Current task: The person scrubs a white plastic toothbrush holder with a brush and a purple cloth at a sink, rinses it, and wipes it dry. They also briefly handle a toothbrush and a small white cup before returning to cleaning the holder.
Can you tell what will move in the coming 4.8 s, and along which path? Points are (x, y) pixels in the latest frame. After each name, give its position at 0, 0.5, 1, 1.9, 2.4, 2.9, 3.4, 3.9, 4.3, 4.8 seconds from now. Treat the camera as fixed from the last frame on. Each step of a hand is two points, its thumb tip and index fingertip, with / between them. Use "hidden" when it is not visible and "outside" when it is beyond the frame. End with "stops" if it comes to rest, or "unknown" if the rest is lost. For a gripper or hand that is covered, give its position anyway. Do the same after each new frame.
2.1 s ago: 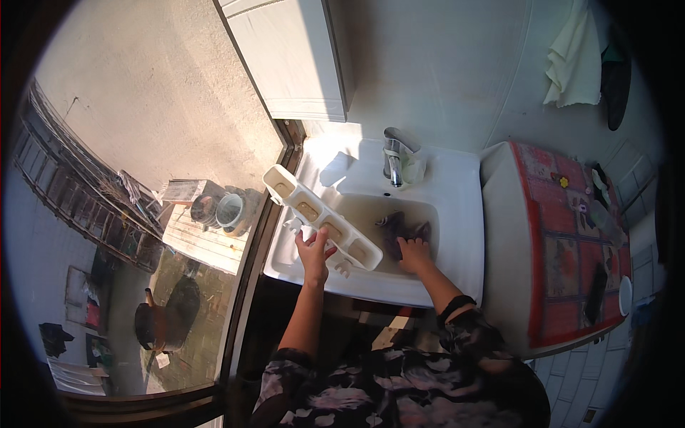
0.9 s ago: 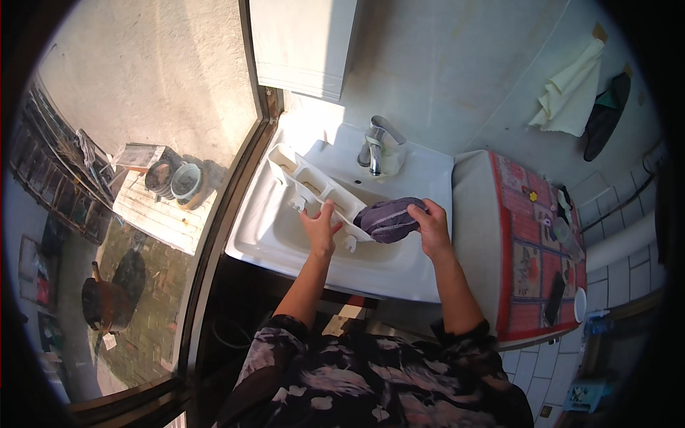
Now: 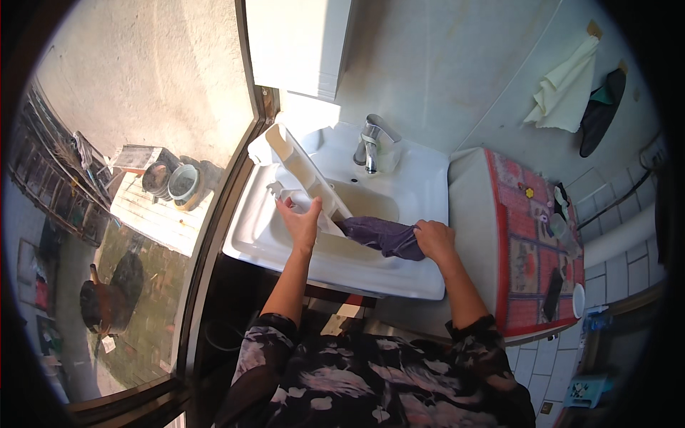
white plastic toothbrush holder: (307, 182) (298, 185) (299, 182) (335, 192) (321, 189) (321, 190) (337, 191) (321, 191) (303, 191) (328, 202)
purple cloth: (385, 236) (366, 238) (375, 247) (370, 244) (375, 242) (371, 229) (378, 239) (380, 238) (396, 247) (416, 228)
left hand: (317, 199)/(279, 193) (307, 198)/(277, 192) (308, 197)/(275, 189) (342, 209)/(312, 201) (333, 208)/(300, 197) (333, 203)/(303, 200) (346, 208)/(318, 199) (333, 207)/(307, 198) (309, 201)/(288, 194) (324, 208)/(314, 199)
right hand: (418, 232)/(419, 228) (366, 254)/(364, 239) (384, 244)/(380, 240) (372, 242)/(378, 219) (383, 246)/(382, 238) (384, 232)/(390, 219) (383, 235)/(382, 229) (388, 234)/(388, 231) (406, 243)/(400, 234) (427, 220)/(418, 205)

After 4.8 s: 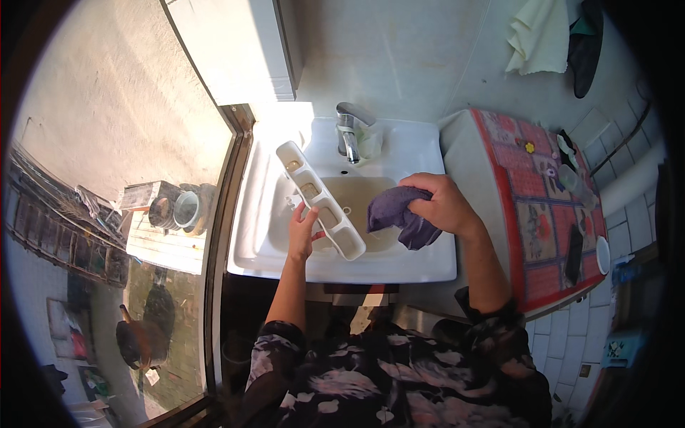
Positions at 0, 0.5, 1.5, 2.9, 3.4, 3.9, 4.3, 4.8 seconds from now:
white plastic toothbrush holder: (319, 201) (328, 199) (342, 193) (342, 193) (321, 191) (313, 206) (297, 218) (331, 239)
purple cloth: (402, 214) (362, 196) (368, 248) (365, 225) (368, 237) (383, 213) (367, 237) (396, 205)
left hand: (314, 208)/(306, 200) (337, 210)/(315, 204) (348, 218)/(324, 196) (350, 217)/(328, 197) (332, 214)/(310, 195) (305, 213)/(304, 205) (291, 228)/(283, 211) (318, 241)/(323, 230)
right hand: (413, 203)/(400, 189) (368, 181)/(361, 174) (363, 230)/(361, 221) (364, 224)/(361, 218) (370, 226)/(362, 216) (392, 216)/(381, 197) (366, 236)/(364, 221) (421, 202)/(395, 185)

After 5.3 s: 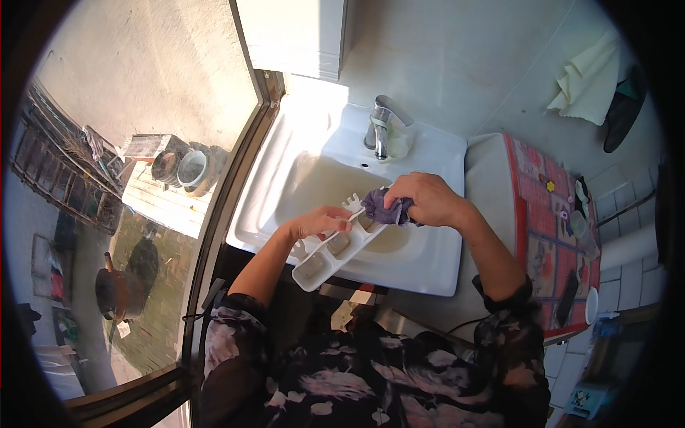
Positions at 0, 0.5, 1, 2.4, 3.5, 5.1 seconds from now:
white plastic toothbrush holder: (349, 236) (353, 231) (364, 210) (373, 224) (352, 217) (332, 172)
purple cloth: (387, 207) (387, 205) (396, 198) (401, 208) (409, 201) hidden
left hand: (350, 227)/(351, 219) (356, 223)/(356, 215) (359, 201)/(364, 200) (369, 213)/(368, 215) (350, 212)/(344, 205) (328, 187)/(328, 172)
right hand: (411, 207)/(392, 207) (405, 201)/(389, 192) (407, 204)/(411, 166) (413, 201)/(407, 192) (444, 185)/(438, 174) (373, 232)/(379, 209)

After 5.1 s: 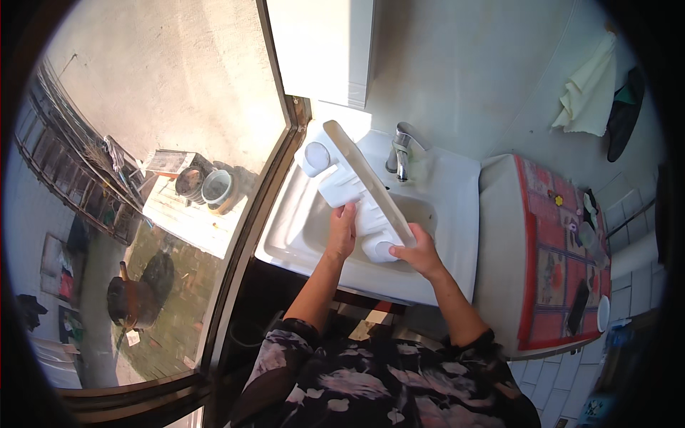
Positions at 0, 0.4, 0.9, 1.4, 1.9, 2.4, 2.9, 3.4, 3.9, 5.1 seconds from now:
white plastic toothbrush holder: (359, 193) (363, 196) (353, 191) (347, 189) (352, 188) (322, 200) (326, 202) (354, 197) (365, 201) (375, 224)
purple cloth: hidden hidden hidden hidden hidden (392, 229) (399, 232) (390, 216) (390, 198) (412, 186)
left hand: (355, 206)/(354, 193) (359, 205)/(354, 197) (342, 193)/(347, 193) (341, 196)/(344, 198) (342, 196)/(347, 194) (301, 204)/(323, 194) (305, 199)/(334, 192) (337, 198)/(352, 200) (358, 205)/(360, 210) (366, 225)/(364, 227)
right hand: (395, 248)/(400, 227) (399, 250)/(400, 217) (386, 240)/(394, 222) (385, 243)/(399, 222) (393, 242)/(396, 221) (399, 246)/(403, 224) (416, 243)/(411, 232) (387, 232)/(395, 221) (385, 216)/(395, 207) (402, 182)/(414, 178)

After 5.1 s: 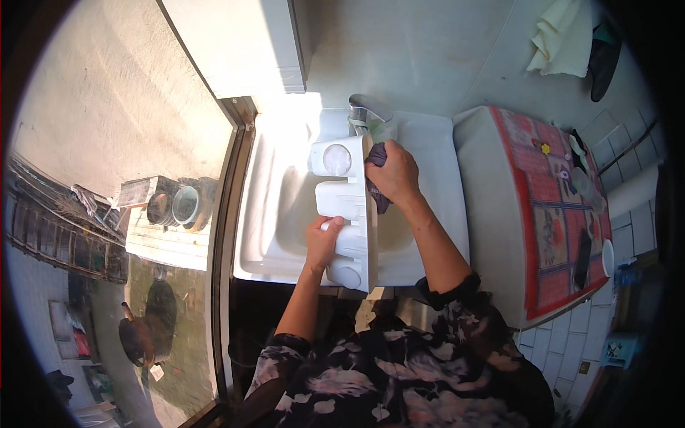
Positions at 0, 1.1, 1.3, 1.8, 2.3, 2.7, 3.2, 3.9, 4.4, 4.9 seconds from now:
white plastic toothbrush holder: (349, 212) (284, 195) (278, 202) (294, 189) (320, 253) (305, 245) (305, 244) (316, 252) (331, 256) (322, 255)
purple cloth: (377, 174) (385, 234) (387, 232) (380, 234) (380, 234) (368, 220) (365, 228) (378, 233) (387, 223) (382, 224)
left hand: (339, 216)/(338, 218) (258, 212)/(284, 181) (254, 205)/(278, 183) (255, 206)/(282, 179) (300, 230)/(317, 221) (280, 240)/(299, 228) (281, 232)/(307, 226) (298, 230)/(321, 230) (323, 229)/(331, 235) (316, 230)/(322, 237)
right hand: (366, 163)/(380, 155) (403, 233)/(398, 215) (409, 231)/(411, 211) (375, 209)/(368, 208) (374, 187)/(368, 181) (375, 232)/(374, 230) (400, 193)/(394, 196) (395, 212)/(397, 207) (364, 225)/(361, 215) (363, 242)/(356, 232)

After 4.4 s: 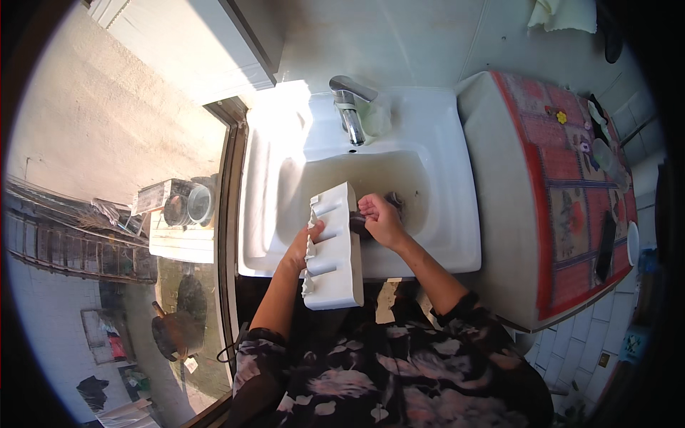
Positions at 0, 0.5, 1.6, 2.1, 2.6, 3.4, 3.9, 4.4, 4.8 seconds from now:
white plastic toothbrush holder: (333, 247) (323, 247) (328, 230) (342, 230) (348, 229) (325, 235) (321, 236) (327, 246) (305, 247)
purple cloth: (377, 215) (382, 211) (406, 213) (423, 238) (420, 231) (423, 232) (298, 257) (208, 296) (269, 238)
left hand: (322, 220)/(333, 225) (314, 222)/(322, 228) (309, 207)/(326, 206) (322, 203)/(340, 204) (332, 202)/(346, 203) (301, 215)/(323, 209) (292, 216)/(323, 207) (298, 223)/(328, 208) (293, 218)/(318, 200)
right hand: (364, 214)/(360, 203) (369, 229)/(361, 218) (421, 203)/(418, 192) (441, 235)/(436, 220) (424, 242)/(430, 233) (437, 237)/(440, 216) (408, 167)/(395, 160) (311, 233)/(292, 219) (347, 236)/(334, 206)

